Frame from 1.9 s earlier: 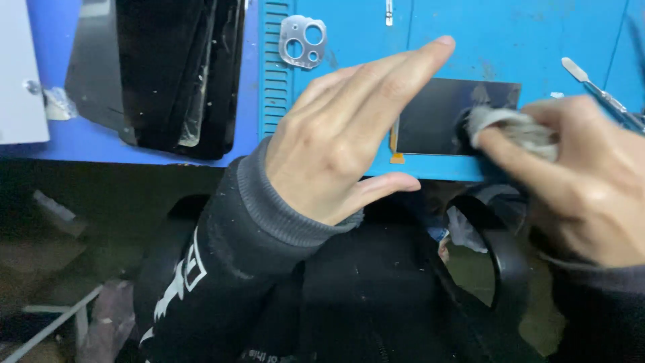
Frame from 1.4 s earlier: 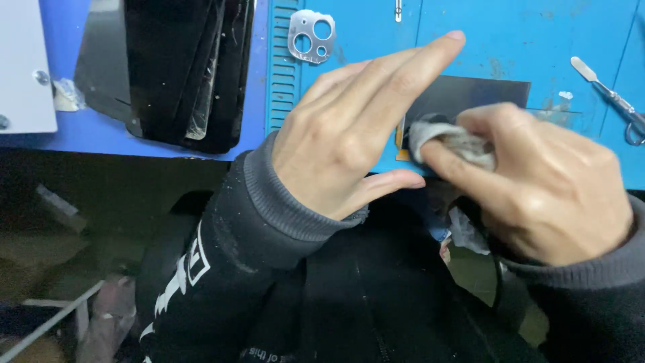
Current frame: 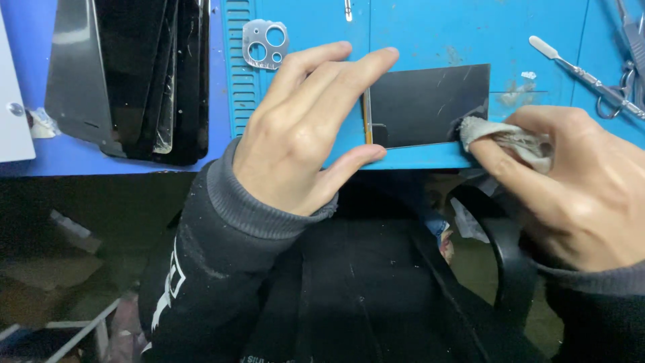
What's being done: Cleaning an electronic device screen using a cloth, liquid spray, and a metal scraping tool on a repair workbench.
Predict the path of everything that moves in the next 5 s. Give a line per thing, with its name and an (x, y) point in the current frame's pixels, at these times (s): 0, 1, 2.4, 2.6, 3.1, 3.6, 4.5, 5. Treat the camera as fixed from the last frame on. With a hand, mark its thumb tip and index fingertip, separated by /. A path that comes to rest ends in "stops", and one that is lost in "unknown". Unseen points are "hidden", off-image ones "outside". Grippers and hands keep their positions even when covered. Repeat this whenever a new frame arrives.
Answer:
light gray cleaning cloth: (509, 139) (461, 136) (568, 152) (495, 140) (525, 131) (525, 128) (480, 152) (465, 147)
left hand: (373, 158)/(387, 50) (373, 161)/(387, 70) (374, 161)/(388, 67) (373, 161)/(388, 64) (372, 162)/(387, 67) (371, 162)/(384, 66) (371, 164)/(382, 69) (367, 165)/(378, 68)
right hand: (509, 184)/(469, 138) (481, 176)/(445, 138) (545, 170)/(552, 159) (505, 182)/(468, 141) (512, 180)/(471, 129) (515, 174)/(479, 125) (504, 172)/(459, 134) (498, 170)/(449, 132)

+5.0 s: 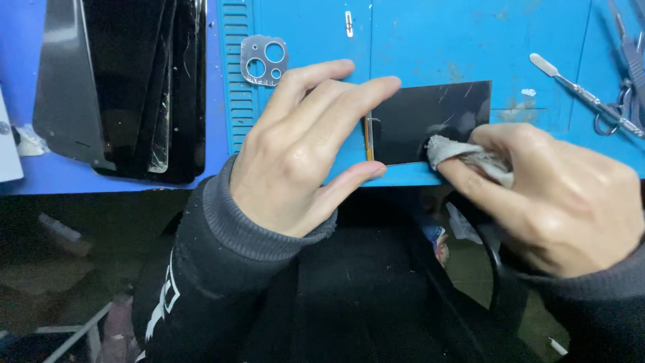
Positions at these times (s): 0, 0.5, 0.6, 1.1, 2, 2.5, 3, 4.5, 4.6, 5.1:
black display panel with orange flex cable: (428, 123) (425, 119) (421, 122) (410, 125) (387, 135) (416, 104) (386, 136) (420, 125) (425, 125) (421, 122)
light gray cleaning cloth: (471, 157) (445, 152) (485, 97) (453, 95) (421, 94) (391, 129) (414, 101) (541, 117) (622, 109) outside
left hand: (372, 176)/(387, 81) (367, 176)/(385, 81) (367, 176)/(385, 81) (367, 178)/(382, 82) (370, 180)/(370, 37) (371, 178)/(369, 34) (372, 185)/(368, 38) (377, 191)/(371, 38) (379, 192)/(377, 36) (371, 173)/(371, 37)
right hand: (503, 180)/(455, 142) (477, 172)/(432, 134) (489, 154)/(448, 110) (452, 150)/(413, 115) (423, 140)/(391, 111) (405, 151)/(374, 121) (424, 154)/(387, 121) (530, 146)/(509, 119) (576, 146)/(571, 109) (609, 122)/(637, 97)

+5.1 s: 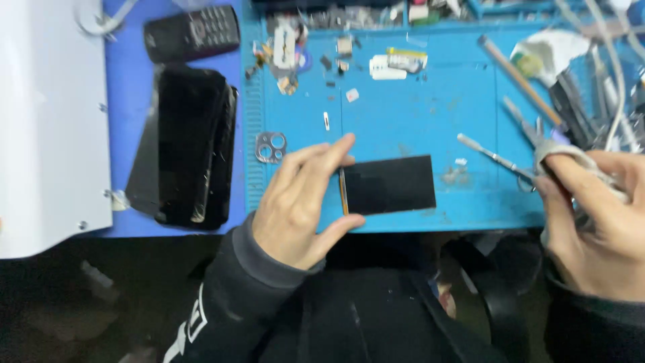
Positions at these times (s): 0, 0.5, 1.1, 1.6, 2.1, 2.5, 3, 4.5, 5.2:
black display panel with orange flex cable: (388, 186) (394, 185) (412, 201) (351, 184) (332, 186) (336, 186) (317, 184) (347, 190) (453, 159)
light gray cleaning cloth: (579, 169) (502, 172) (507, 176) (426, 176) (376, 181) (379, 182) (355, 184) (467, 168) (495, 239)
left hand: (358, 224)/(346, 136) (356, 218)/(382, 152) (370, 208)/(392, 162) (372, 175)/(360, 151) (337, 185)/(332, 168) (335, 184)/(331, 169) (334, 184)/(329, 173) (333, 186)/(323, 172) (395, 191)/(394, 175)
right hand: (544, 180)/(554, 162) (478, 181)/(495, 157) (475, 195)/(495, 162) (410, 199)/(411, 172) (401, 202)/(370, 181) (410, 211)/(371, 181) (388, 203)/(359, 180) (451, 187)/(456, 160) (499, 186)/(504, 180)

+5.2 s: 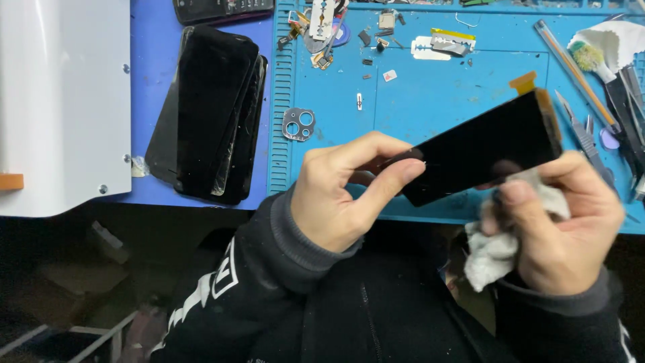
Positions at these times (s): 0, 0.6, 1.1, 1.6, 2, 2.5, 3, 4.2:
black display panel with orange flex cable: (478, 146) (444, 178) (452, 175) (421, 174) (418, 174) (399, 174) (388, 173) (385, 171)
light gray cleaning cloth: (507, 230) (555, 220) (414, 182) (454, 176) (460, 177) (428, 178) (415, 178) (416, 174)
left hand: (417, 173)/(417, 157) (397, 179)/(409, 165) (388, 182)/(402, 164) (389, 181)/(398, 163) (389, 181)/(393, 164) (387, 180)/(392, 163) (387, 181)/(394, 164) (380, 174)/(388, 156)
right hand: (519, 178)/(524, 173) (517, 198)/(529, 175) (436, 190)/(421, 177) (465, 185)/(438, 174) (469, 187)/(449, 180) (436, 193)/(421, 179) (433, 190)/(415, 178) (421, 188)/(406, 171)

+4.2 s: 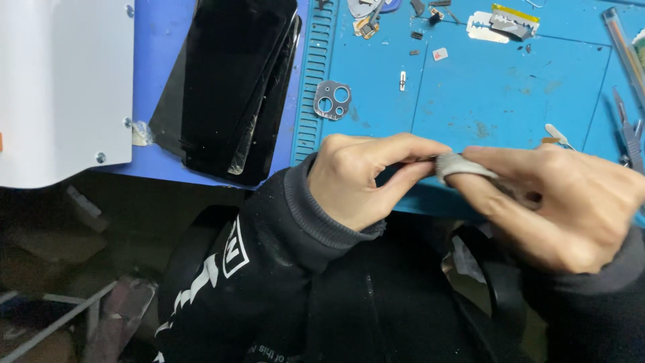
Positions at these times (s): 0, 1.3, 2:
black display panel with orange flex cable: (433, 161) (464, 163) (431, 165)
light gray cleaning cloth: (466, 168) (517, 171) (463, 172)
left hand: (426, 164)/(440, 146) (436, 170)/(443, 143) (426, 165)/(424, 150)
right hand: (468, 184)/(456, 164) (530, 212)/(493, 180) (469, 188)/(452, 169)

